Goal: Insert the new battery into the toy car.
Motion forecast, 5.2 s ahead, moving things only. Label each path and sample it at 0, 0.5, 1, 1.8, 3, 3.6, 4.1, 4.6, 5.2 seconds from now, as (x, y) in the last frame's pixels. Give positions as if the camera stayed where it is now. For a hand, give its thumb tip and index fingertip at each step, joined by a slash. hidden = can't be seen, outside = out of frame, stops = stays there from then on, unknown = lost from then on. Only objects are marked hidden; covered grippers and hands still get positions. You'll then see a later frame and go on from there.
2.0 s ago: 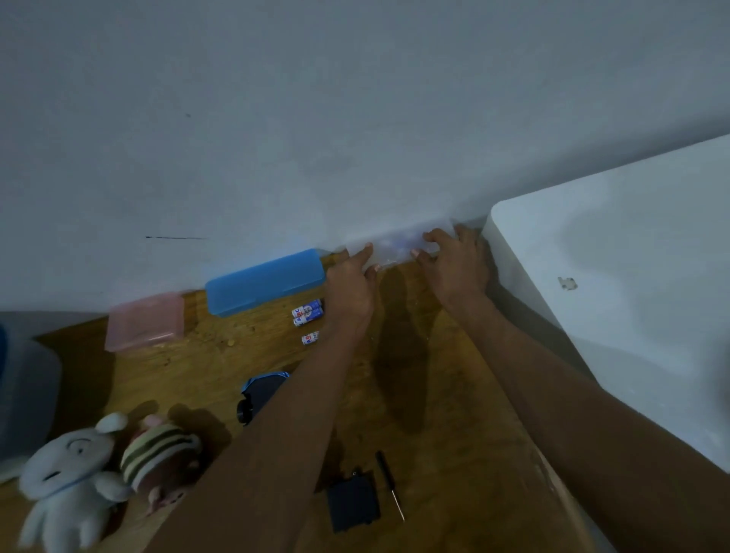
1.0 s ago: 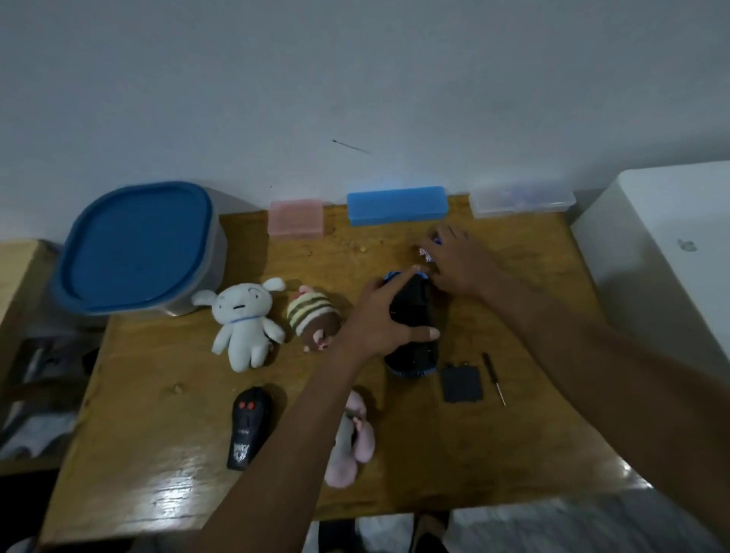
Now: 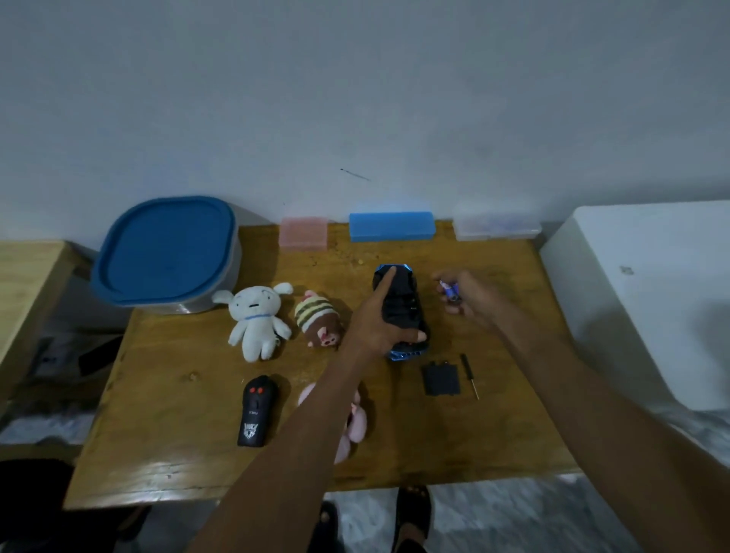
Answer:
blue toy car: (401, 310) (408, 300) (409, 296) (403, 271) (401, 269) (403, 283) (402, 281) (401, 271) (403, 264)
blue and white battery: (449, 291) (422, 276) (411, 282) (405, 261) (400, 257) hidden hidden (400, 260) (402, 254)
blue and white battery: hidden (451, 254) (435, 266) (439, 256) (434, 257) (404, 264) (401, 277) (402, 269) (404, 262)
blue and white battery: hidden (453, 259) (439, 270) (442, 262) hidden hidden hidden (431, 244) (421, 267)
left hand: (425, 339)/(391, 271) (429, 324)/(398, 255) (424, 327)/(400, 255) (420, 307)/(396, 231) (415, 305)/(389, 231) (416, 319)/(400, 241) (408, 319)/(400, 242) (403, 313)/(393, 233) (407, 308)/(391, 231)
right hand: (446, 280)/(432, 280) (422, 250)/(423, 260) (405, 259)/(425, 266) (420, 255)/(421, 260) (433, 238)/(428, 257) (400, 266)/(394, 249) (403, 276)/(404, 272) (430, 243)/(423, 234) (429, 261)/(437, 256)

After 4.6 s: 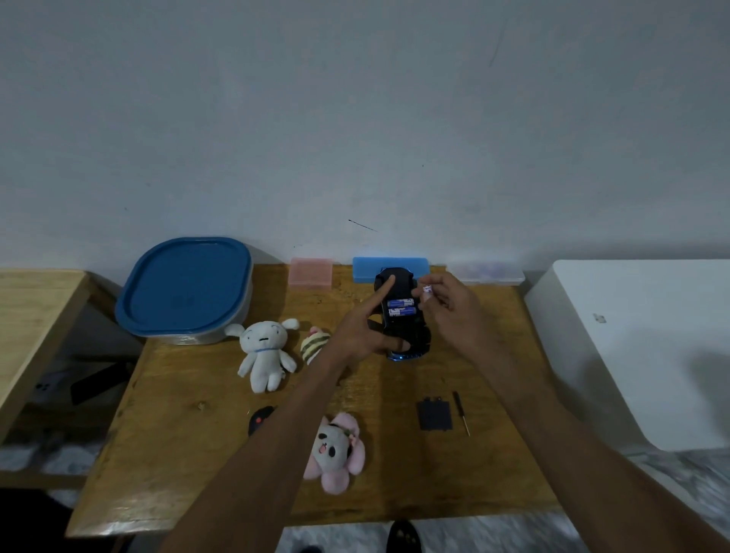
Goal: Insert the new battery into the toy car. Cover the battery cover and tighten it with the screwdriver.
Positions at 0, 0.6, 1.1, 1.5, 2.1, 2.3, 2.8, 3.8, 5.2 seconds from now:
blue toy car: (401, 314) (403, 307) (403, 309) (403, 307) (407, 324) (414, 327) (406, 325) (399, 318) (407, 326)
blue and white battery: (400, 303) (402, 298) (404, 299) (405, 300) (407, 315) (413, 318) (405, 315) hidden hidden
blue and white battery: (401, 311) (404, 306) (406, 309) (405, 309) (408, 324) (414, 326) (406, 324) hidden hidden
blue and white battery: (428, 291) (419, 311) (408, 317) (406, 318) (409, 332) (416, 335) (408, 332) hidden hidden
black battery cover: (433, 414) (433, 414) (433, 414) (433, 414) (433, 414) (429, 415) (438, 385) (398, 316) (407, 328)
left hand: (402, 351)/(395, 280) (406, 347)/(393, 278) (410, 347)/(391, 277) (411, 346)/(394, 275) (409, 361)/(394, 291) (415, 365)/(402, 294) (407, 365)/(393, 293) (395, 359)/(392, 286) (406, 364)/(404, 296)
right hand: (427, 291)/(422, 282) (426, 306)/(433, 302) (416, 314)/(422, 312) (414, 313)/(419, 313) (439, 383)/(437, 382) (428, 402)/(431, 394) (446, 369)/(445, 365) (412, 300)/(411, 292) (431, 306)/(440, 316)

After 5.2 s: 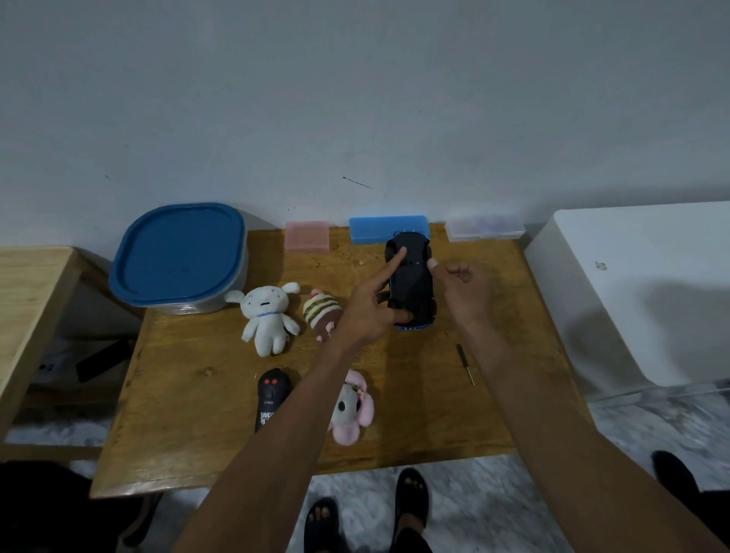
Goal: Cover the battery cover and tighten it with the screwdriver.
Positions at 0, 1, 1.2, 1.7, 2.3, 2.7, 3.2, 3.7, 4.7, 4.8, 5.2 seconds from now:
blue toy car: (411, 280) (418, 293) (413, 284) (402, 282) (396, 287) (395, 288) (397, 290) (406, 296) (420, 300) stops
black battery cover: (412, 280) (420, 293) (415, 284) (404, 282) (396, 285) (395, 287) (397, 289) (407, 295) (421, 299) stops
small black screwdriver: (465, 364) (472, 313) (473, 257) (432, 251) (420, 252) (413, 252) (413, 250) (426, 252) (438, 254) stops
left hand: (411, 319)/(406, 251) (417, 328)/(413, 270) (414, 318)/(408, 259) (405, 316)/(400, 258) (398, 322)/(392, 265) (400, 322)/(392, 264) (401, 324)/(394, 263) (407, 332)/(400, 273) (423, 335)/(416, 273) stops
right hand: (434, 260)/(442, 270) (467, 315)/(469, 310) (474, 251)/(471, 251) (442, 245)/(438, 244) (428, 246)/(428, 241) (419, 247)/(424, 229) (421, 249)/(425, 230) (419, 251)/(436, 239) (431, 253)/(442, 247) (431, 255)/(442, 250) (437, 256)/(441, 243)

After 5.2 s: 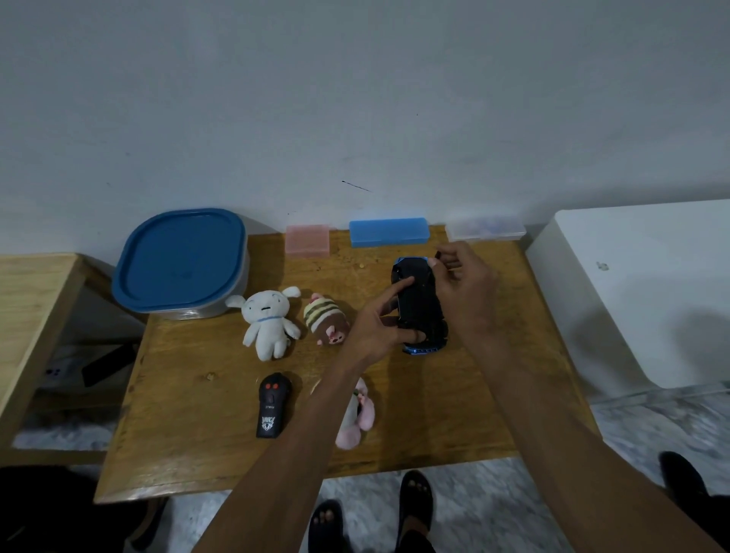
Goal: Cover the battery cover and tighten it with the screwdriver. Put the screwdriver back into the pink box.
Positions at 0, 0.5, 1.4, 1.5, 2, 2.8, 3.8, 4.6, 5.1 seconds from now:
blue toy car: (419, 304) (422, 316) (406, 312) (406, 315) (413, 320) (419, 332) stops
small black screwdriver: (437, 258) (476, 255) (490, 263) (486, 268) (470, 273) (328, 237) (322, 212) (303, 241) (316, 240)
left hand: (423, 341)/(414, 280) (430, 331)/(419, 270) (437, 327)/(420, 290) (441, 332)/(423, 292) (449, 337)/(433, 296) (291, 251)/(287, 224) (292, 242)/(280, 207) (292, 249)/(281, 205) (296, 246)/(276, 206)
right hand: (435, 260)/(439, 246) (484, 245)/(490, 237) (496, 255)/(504, 246) (495, 257)/(502, 249) (483, 270)/(486, 274) (328, 237)/(323, 232) (313, 211)/(325, 202) (309, 238)/(315, 235) (321, 221)/(321, 212)

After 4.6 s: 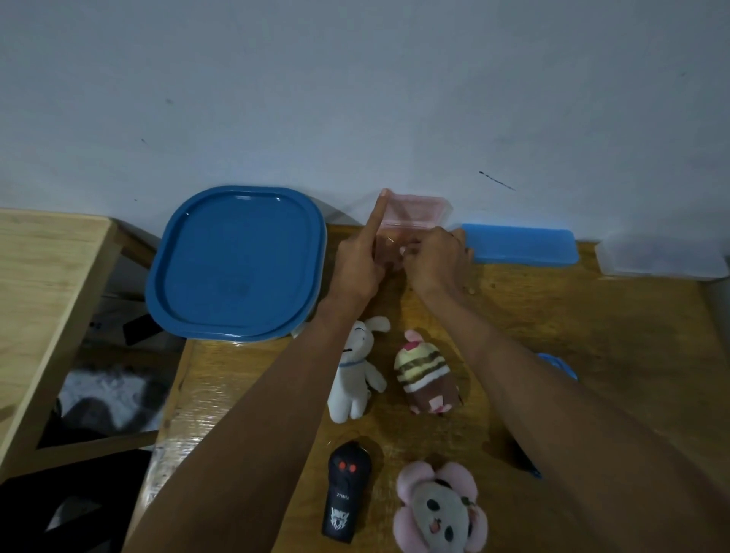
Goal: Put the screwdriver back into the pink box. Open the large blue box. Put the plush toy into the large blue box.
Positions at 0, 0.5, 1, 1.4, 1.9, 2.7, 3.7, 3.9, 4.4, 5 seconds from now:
small black screwdriver: (396, 243) (415, 245) stops
large blue lid: (237, 263) (237, 263) (237, 263) (237, 263) (237, 263) (249, 262) (183, 448) (196, 495) (210, 492) (208, 496)
left hand: (380, 254)/(378, 193) (387, 252)/(370, 193) (393, 255)/(383, 230) (383, 254)/(381, 233) (296, 204)/(272, 175) (230, 275)/(174, 238) (166, 486)/(85, 429) (172, 539)/(108, 467) (188, 522)/(123, 460) (337, 442)/(300, 364)
right hand: (408, 244)/(415, 240) (432, 224)/(434, 212) (420, 250)/(427, 231) (423, 249)/(426, 231) (334, 203)/(355, 182) (247, 282)/(318, 229) (196, 485)/(273, 387) (211, 518)/(281, 425) (225, 508)/(288, 427) (357, 405)/(392, 350)

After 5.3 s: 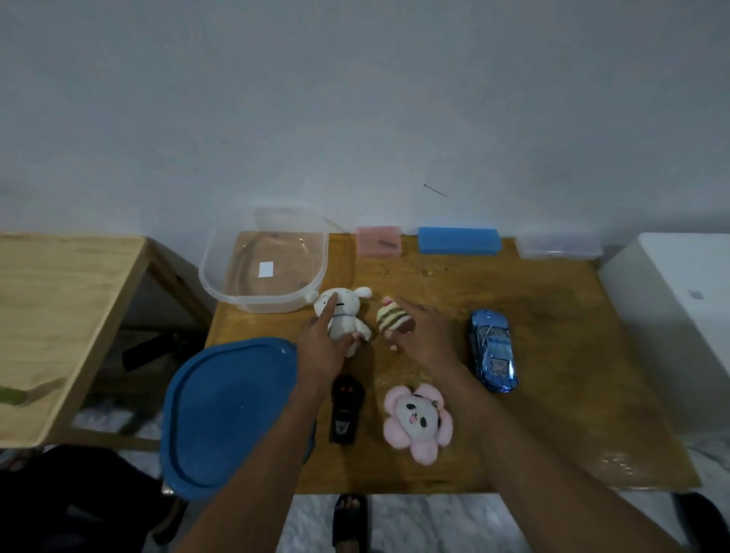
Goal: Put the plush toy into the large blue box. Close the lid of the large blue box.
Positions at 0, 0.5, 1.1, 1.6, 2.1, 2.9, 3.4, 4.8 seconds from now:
white dog plush: (342, 317) (361, 298) (254, 210) (260, 248) stops
striped brown plush: (395, 319) (411, 288) (297, 204) (287, 243) stops
pink flower plush: (416, 421) (416, 421) (416, 421) (416, 421) (416, 421) (410, 418) (407, 359) (277, 271)
black remote control: (346, 408) (346, 408) (346, 408) (346, 408) (346, 408) (351, 403) (342, 362) (247, 258)
left hand: (354, 334)/(335, 296) (368, 315)/(350, 273) (263, 232)/(236, 188) (253, 260)/(254, 230) (272, 252)/(264, 232) (358, 417)/(343, 375) (355, 375)/(332, 333) (260, 261)/(244, 230)
right hand: (386, 332)/(393, 296) (401, 300)/(413, 260) (282, 213)/(294, 178) (278, 250)/(290, 221) (301, 221)/(313, 199) (399, 431)/(417, 388) (396, 375)/(420, 334) (272, 251)/(284, 221)

